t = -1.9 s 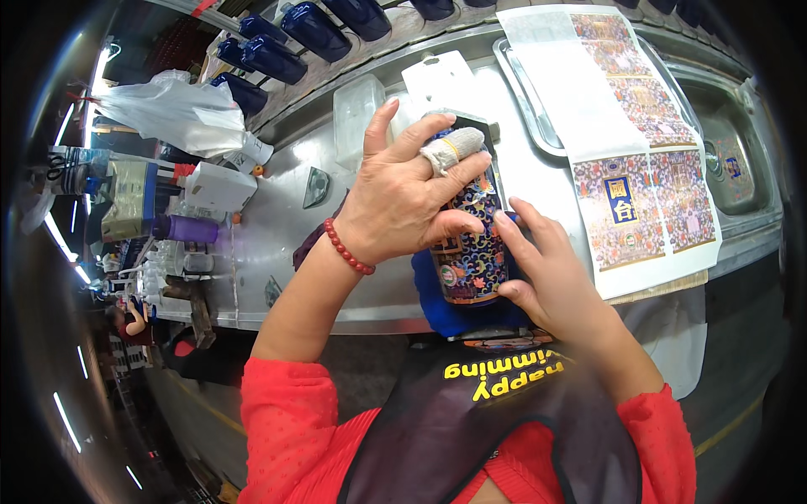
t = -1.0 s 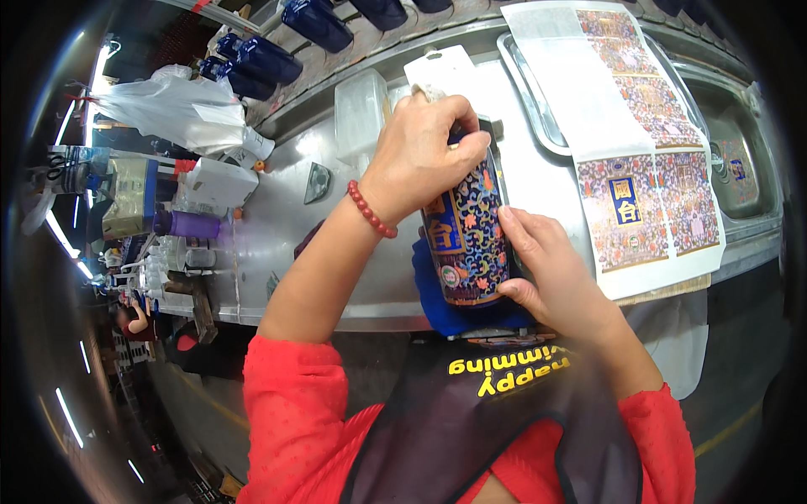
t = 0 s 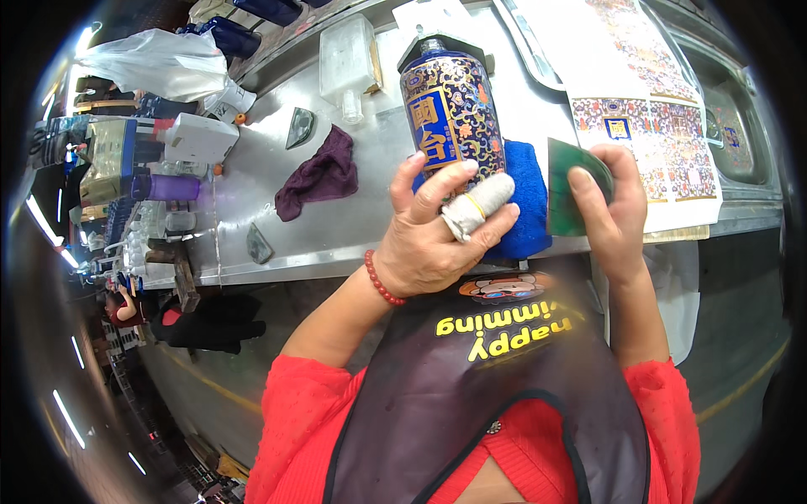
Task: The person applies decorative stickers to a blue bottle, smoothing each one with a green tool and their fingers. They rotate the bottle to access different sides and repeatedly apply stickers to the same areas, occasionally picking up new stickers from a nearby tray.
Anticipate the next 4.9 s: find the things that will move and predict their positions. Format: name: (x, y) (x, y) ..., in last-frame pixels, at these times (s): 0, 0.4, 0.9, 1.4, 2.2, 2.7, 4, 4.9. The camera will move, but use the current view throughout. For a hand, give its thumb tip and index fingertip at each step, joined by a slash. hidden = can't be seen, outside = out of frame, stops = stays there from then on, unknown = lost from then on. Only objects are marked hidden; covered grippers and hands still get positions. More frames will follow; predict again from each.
green scraper: (576, 186) (522, 167) (500, 262) (500, 249) (523, 220) (528, 230) (546, 186) (543, 188)
left hand: (485, 233)/(510, 213) (473, 229)/(463, 182) (480, 225)/(420, 151) (480, 225)/(439, 149) (451, 199)/(423, 128) (451, 202)/(421, 130) (506, 251)/(444, 162) (506, 199)/(418, 103)
right hand: (572, 165)/(575, 152) (516, 149)/(515, 143) (521, 254)/(503, 246) (512, 252)/(505, 238) (541, 229)/(525, 216) (537, 236)/(523, 219) (537, 192)/(540, 174) (535, 175)/(547, 172)

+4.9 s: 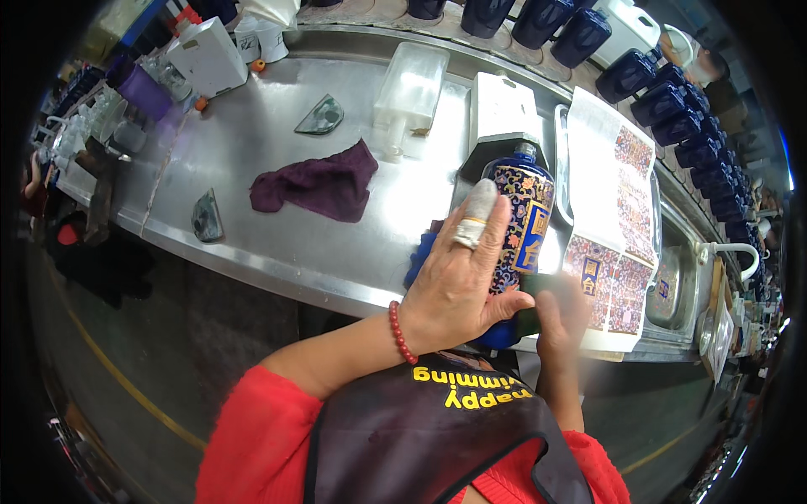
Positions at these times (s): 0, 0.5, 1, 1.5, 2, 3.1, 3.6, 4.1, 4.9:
blue decorated bottle: (514, 227) (512, 235) (515, 236) (513, 237) (511, 241) (522, 246) (509, 240) (508, 240) (495, 235)
green scraper: (537, 300) (534, 303) (536, 299) (563, 216) hidden hidden hidden hidden hidden
left hand: (532, 309)/(498, 194) (526, 270)/(489, 169) (530, 262)/(508, 158) (506, 226)/(489, 156) (515, 268)/(526, 172) (527, 270)/(558, 216) (512, 228)/(525, 171) (512, 234)/(526, 176) (460, 314)/(511, 252)
right hand: (540, 290)/(542, 287) (538, 291)/(537, 287) (543, 286)/(543, 279) (574, 191)/(565, 188) (551, 242)/(552, 196) (554, 252)/(563, 214) (539, 241)/(549, 198) (540, 251)/(551, 208) (526, 270)/(539, 223)

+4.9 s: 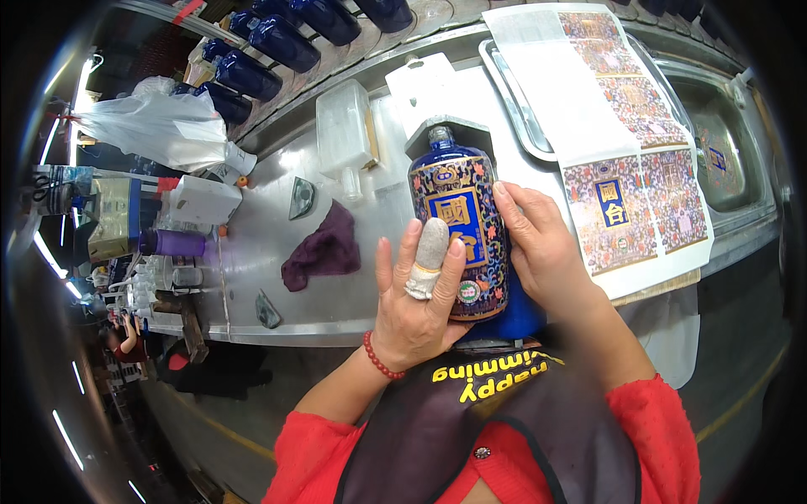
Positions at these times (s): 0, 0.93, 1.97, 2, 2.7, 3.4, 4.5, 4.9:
green scraper: hidden hidden (535, 228) (532, 226) (547, 223) (488, 244) (489, 285) (555, 235)
left hand: (474, 311)/(465, 243) (478, 310)/(447, 243) (481, 305)/(504, 275) (480, 305)/(505, 280) (467, 296)/(469, 264) (489, 308)/(449, 243) (493, 305)/(422, 232) (494, 321)/(422, 225)
right hand: (522, 238)/(496, 190) (533, 261)/(506, 219) (527, 253)/(492, 219) (527, 253)/(491, 219) (543, 228)/(540, 193) (483, 246)/(465, 235) (516, 289)/(476, 284) (557, 234)/(553, 220)

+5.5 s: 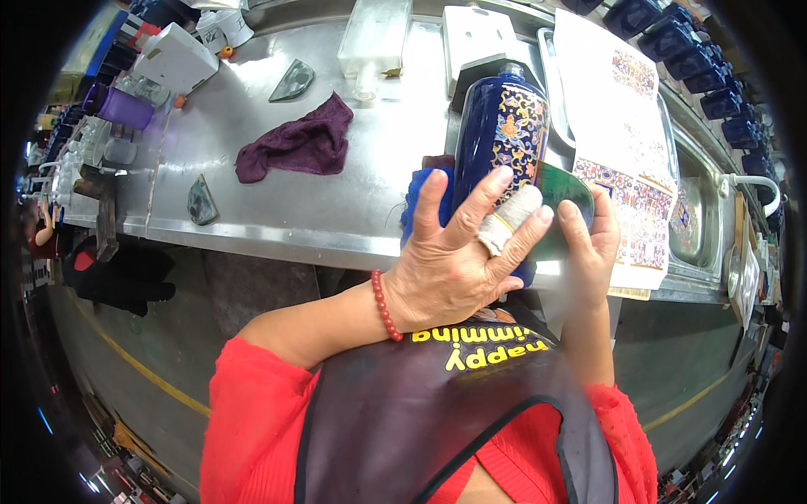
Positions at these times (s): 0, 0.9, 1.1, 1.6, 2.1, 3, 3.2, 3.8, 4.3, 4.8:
blue decorated bottle: (501, 157) (500, 165) (498, 163) (503, 163) (503, 156) (504, 159) (507, 160) (503, 163) (481, 165) (476, 164)
green scraper: (561, 204) (514, 263) (552, 258) (548, 227) (548, 222) (547, 221) (547, 223) (560, 210) (622, 229) hidden
left hand: (517, 283)/(536, 218) (495, 237)/(455, 137) (489, 238)/(449, 139) (509, 244)/(457, 133) (530, 275)/(526, 171) (536, 227)/(536, 132) (540, 195)/(528, 101) (502, 161)/(481, 84) (464, 266)/(421, 148) (468, 254)/(439, 148)
right hand: (564, 205)/(565, 193) (525, 277)/(522, 258) (539, 264)/(548, 242) (545, 228)/(551, 219) (547, 219)/(550, 212) (546, 219)/(549, 214) (547, 222)/(550, 217) (559, 203)/(569, 185) (623, 224)/(625, 197) (686, 195)/(683, 187)

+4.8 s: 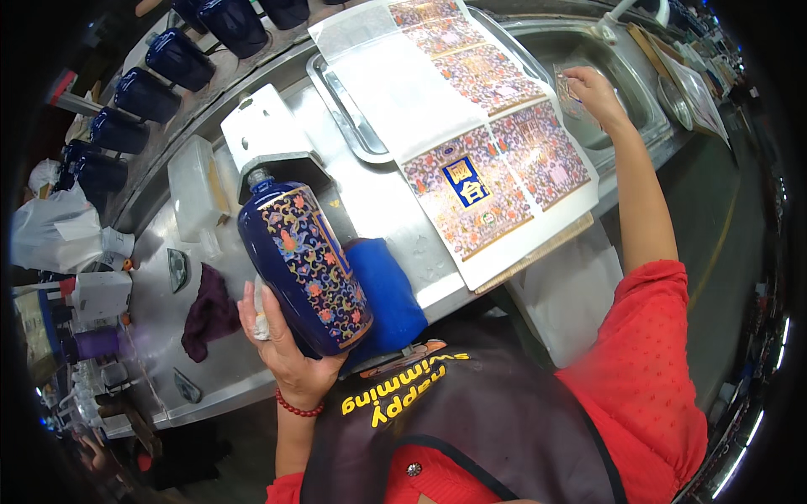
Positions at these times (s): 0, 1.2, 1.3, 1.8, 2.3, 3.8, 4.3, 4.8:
blue decorated bottle: (305, 265) (310, 277) (310, 278) (309, 277) (308, 277) (318, 243) (299, 263) (299, 263)
green scraper: hidden hidden hidden hidden hidden hidden (297, 342) (377, 205)
floral patterned sticker: (426, 13) (446, 20) (448, 18) (435, 12) outside (265, 320) outside (286, 352)
left hand: (358, 332)/(263, 286) (355, 338)/(271, 306) (352, 336)/(272, 307) (355, 334)/(270, 303) (356, 338)/(265, 305) (362, 313)/(282, 271) (237, 395)/(330, 286) (276, 320)/(272, 318)
right hand: (569, 79)/(562, 72) outside outside (454, 1)/outside outside (454, 33)/(487, 25) (338, 390)/(355, 354) (349, 248)/(373, 242)

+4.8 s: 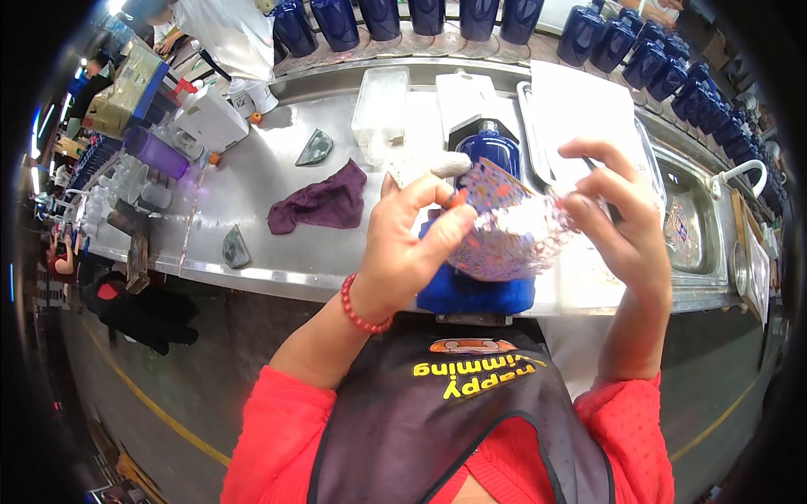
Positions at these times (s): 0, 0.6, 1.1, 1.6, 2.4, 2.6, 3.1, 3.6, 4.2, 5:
floral patterned sticker: (511, 227) (485, 212) (485, 213) (487, 209) (486, 209) (487, 210) (477, 214) (476, 212) (473, 211) (466, 206)
left hand: (464, 219)/(452, 219) (444, 164)/(448, 165) (439, 166)/(437, 169) (488, 250)/(476, 178) (482, 248)/(469, 168) (479, 249)/(464, 169) (463, 299)/(439, 213) (462, 284)/(450, 224) (462, 282)/(462, 228) (468, 282)/(456, 219)
right hand: (570, 200)/(579, 207) (524, 163)/(534, 167) (524, 159)/(531, 164) (504, 236)/(509, 183) (505, 234)/(511, 178) (503, 236)/(509, 179) (512, 258)/(538, 199) (499, 283)/(528, 228) (495, 288)/(521, 233) (492, 283)/(534, 228)

